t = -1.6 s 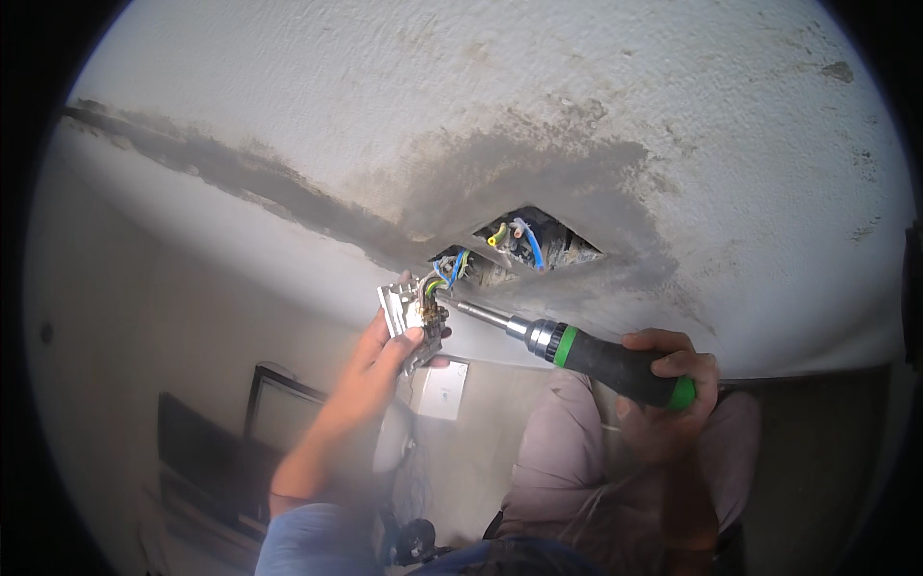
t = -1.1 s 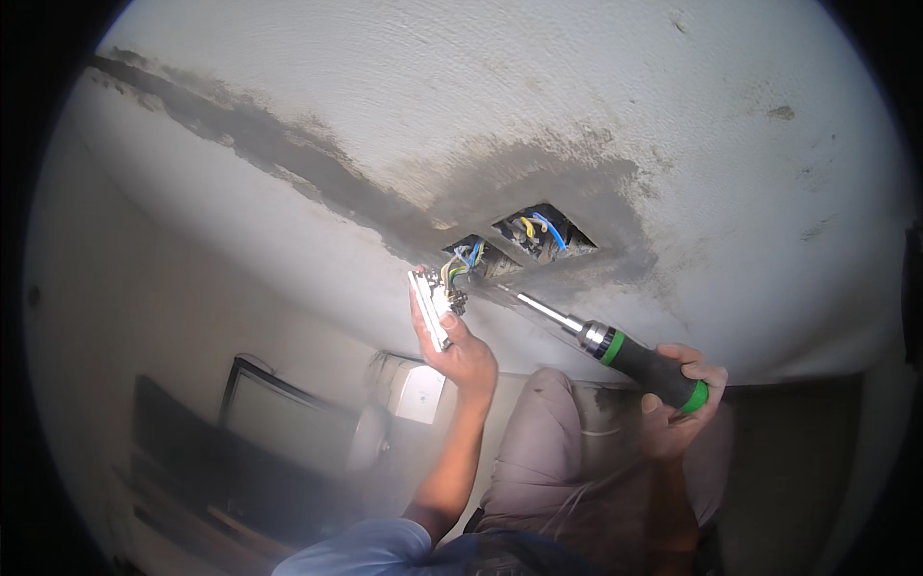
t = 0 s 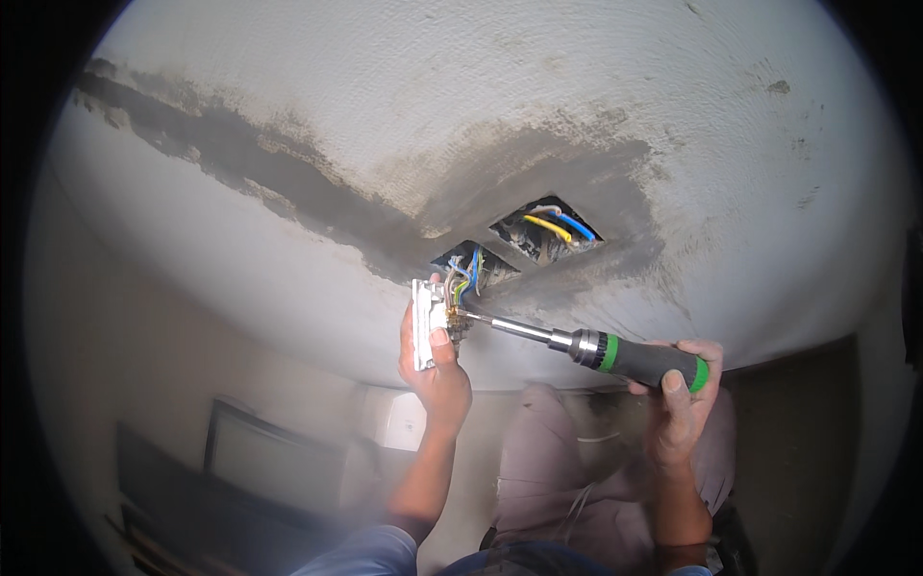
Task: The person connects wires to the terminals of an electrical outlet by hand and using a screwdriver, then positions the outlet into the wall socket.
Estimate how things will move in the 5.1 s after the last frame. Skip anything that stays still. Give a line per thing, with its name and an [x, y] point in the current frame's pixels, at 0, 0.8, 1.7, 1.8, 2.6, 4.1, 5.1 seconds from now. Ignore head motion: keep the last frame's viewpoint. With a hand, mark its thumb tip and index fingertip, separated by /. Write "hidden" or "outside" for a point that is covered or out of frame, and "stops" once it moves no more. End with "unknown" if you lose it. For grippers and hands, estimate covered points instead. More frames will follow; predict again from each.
green and black screwdriver: [598, 350] [570, 350] [570, 356] [570, 352] [554, 366] [566, 360] [568, 342]
white electrical outlet: [434, 321] [423, 336] [418, 336] [419, 333] [411, 334] [401, 336] [396, 333]
left hand: [437, 328]/[422, 289] [433, 342]/[406, 302] [432, 342]/[403, 297] [431, 341]/[402, 298] [421, 341]/[399, 298] [407, 347]/[387, 307] [404, 345]/[382, 306]
right hand: [671, 376]/[684, 341] [660, 340]/[638, 348] [648, 355]/[633, 352] [643, 364]/[635, 352] [624, 384]/[626, 353] [604, 385]/[628, 351] [622, 362]/[637, 337]

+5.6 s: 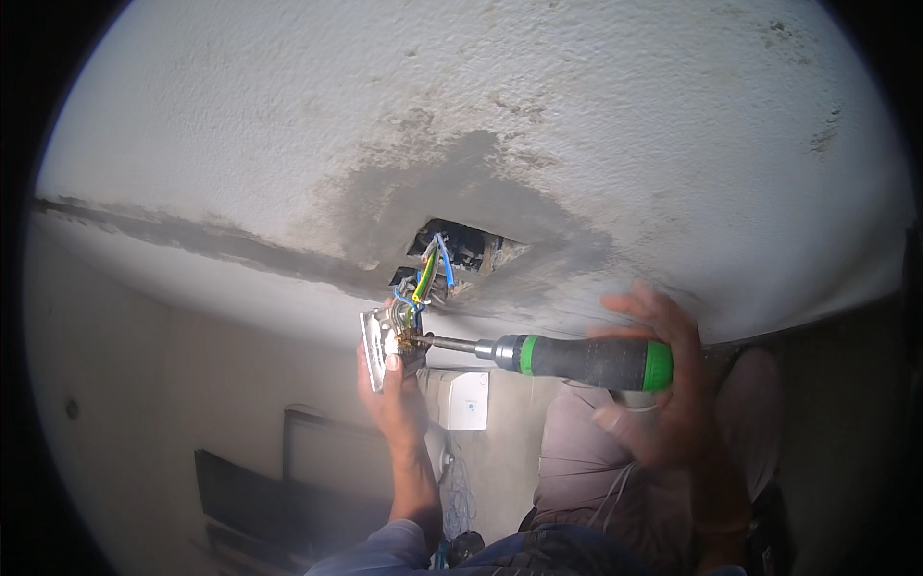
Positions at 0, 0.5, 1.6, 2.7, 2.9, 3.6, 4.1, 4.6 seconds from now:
green and black screwdriver: [545, 356] [576, 350] [563, 335] [565, 347] [559, 347] [597, 330] [837, 306] hidden
white electrical outlet: [388, 344] [386, 344] [385, 346] [386, 344] [387, 346] [401, 356] [452, 368] [481, 403]
left hand: [395, 356]/[375, 317] [390, 357]/[372, 317] [388, 362]/[367, 320] [386, 357]/[372, 320] [387, 360]/[372, 323] [402, 368]/[381, 333] [414, 373]/[439, 345] [456, 400]/[474, 374]
right hand: [606, 379]/[617, 322] [617, 392]/[623, 351] [597, 339]/[596, 328] [603, 384]/[605, 341] [602, 379]/[607, 334] [651, 348]/[663, 313] [820, 321]/[830, 295] [860, 412]/[873, 404]

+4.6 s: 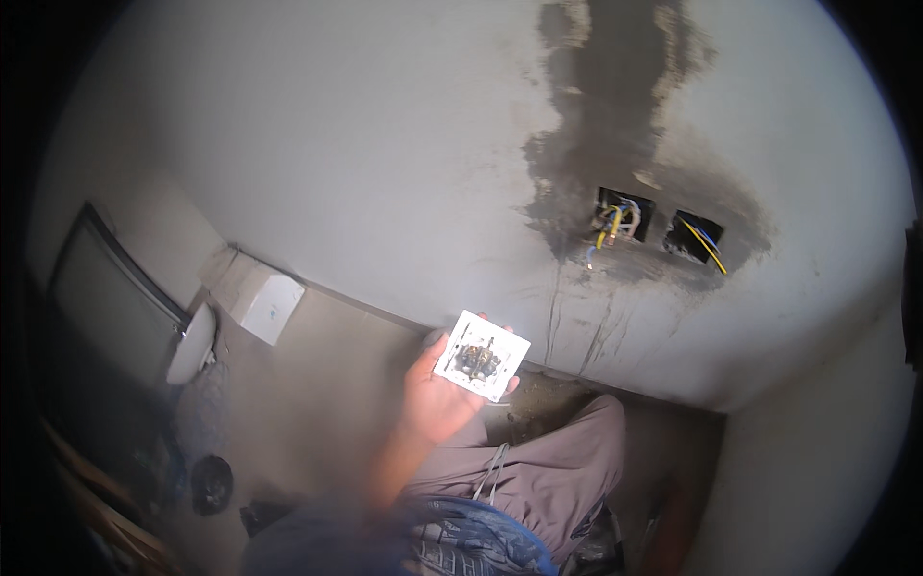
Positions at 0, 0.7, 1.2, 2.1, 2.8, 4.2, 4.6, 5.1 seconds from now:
white electrical outlet: [480, 356] [423, 367] [438, 381] [451, 386] [444, 388] [360, 341] hidden hidden
left hand: [442, 339]/[480, 319] [390, 356]/[441, 336] [431, 400]/[440, 346] [442, 392]/[449, 357] [451, 424]/[425, 358] [363, 338]/[357, 332] [378, 406]/[360, 396] [399, 391]/[388, 385]
right hand: [662, 479]/[671, 479] [572, 433]/[579, 417] [434, 424]/[449, 371] [449, 417]/[464, 370] [456, 416]/[469, 374] outside [626, 323]/[635, 307] [654, 241]/[653, 227]

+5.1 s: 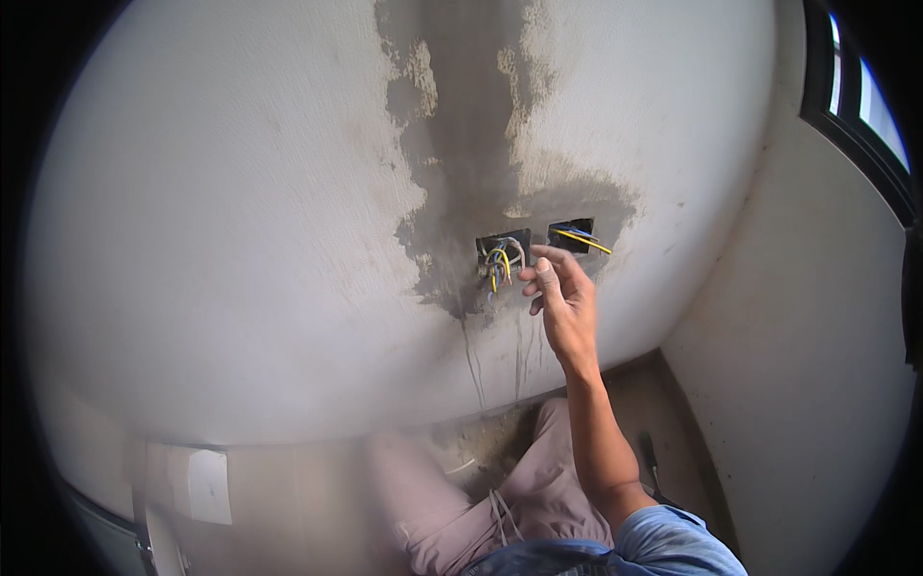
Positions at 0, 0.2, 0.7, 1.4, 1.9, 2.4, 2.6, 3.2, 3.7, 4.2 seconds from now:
left hand: [378, 512]/[364, 512] [378, 507]/[365, 507] [356, 484]/[344, 485] [494, 257]/[477, 285] [469, 257]/[449, 285] [466, 260]/[445, 278] [469, 271]/[464, 277] [477, 294]/[496, 310] [489, 250]/[498, 271] [490, 277]/[492, 264]
right hand: [539, 263]/[531, 253] [530, 259]/[516, 257] [518, 260]/[507, 268] [499, 282]/[497, 279] [486, 302]/[511, 278] [560, 280]/[551, 266] [563, 279]/[553, 263] [511, 271]/[503, 274] [515, 272]/[509, 283] [522, 261]/[518, 274]

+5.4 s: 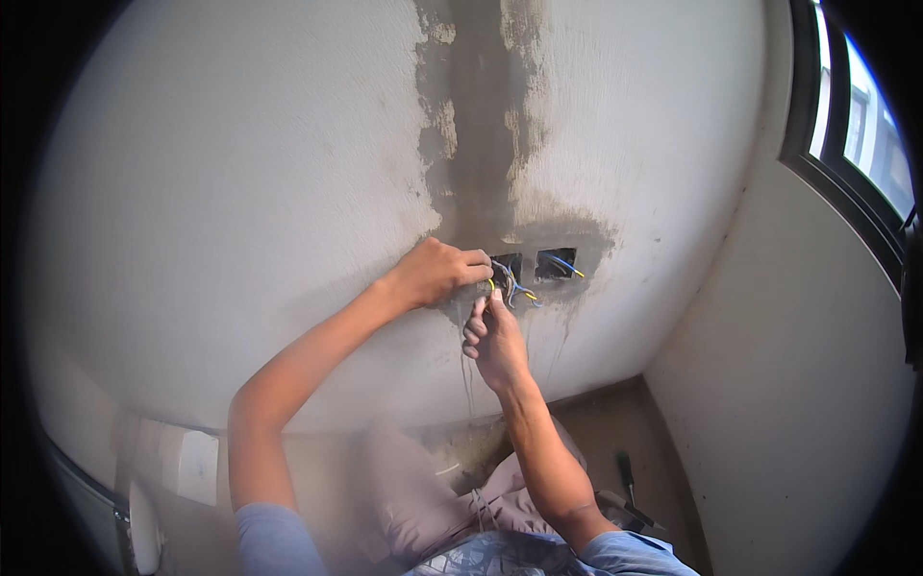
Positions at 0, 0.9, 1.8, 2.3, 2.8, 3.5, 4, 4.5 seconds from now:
left hand: [461, 274]/[483, 273] [476, 298]/[495, 292] [493, 272]/[505, 268] [479, 284]/[490, 280] [473, 283]/[485, 279] [461, 306]/[490, 286] [473, 290]/[493, 275] [495, 256]/[513, 248]
right hand: [496, 289]/[479, 312] [471, 331]/[478, 332] [530, 294]/[525, 308] [519, 305]/[486, 335] [504, 318]/[487, 321] [499, 315]/[488, 337] [503, 317]/[498, 342] [508, 282]/[501, 293]

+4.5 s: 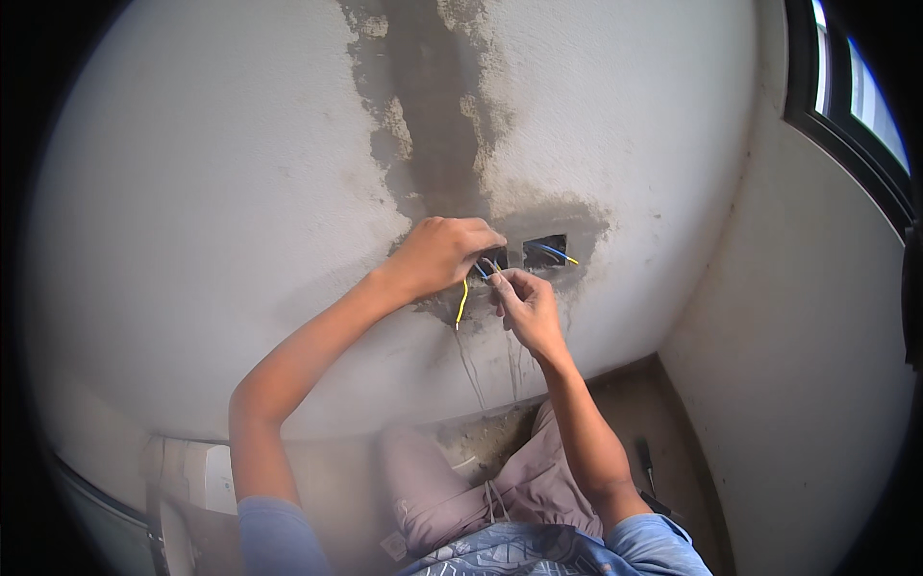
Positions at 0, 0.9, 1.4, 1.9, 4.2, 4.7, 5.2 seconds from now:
bunch of blue, yellow and brown wires: [486, 272] [504, 281] [495, 284] [497, 274] stops
left hand: [478, 250]/[497, 240] [489, 270]/[502, 258] [467, 279]/[492, 265] [437, 290]/[457, 289] unknown
right hand: [497, 276]/[491, 287] [520, 290]/[536, 291] [531, 287]/[530, 283] [541, 285]/[547, 294] [671, 554]/[669, 556] outside outside

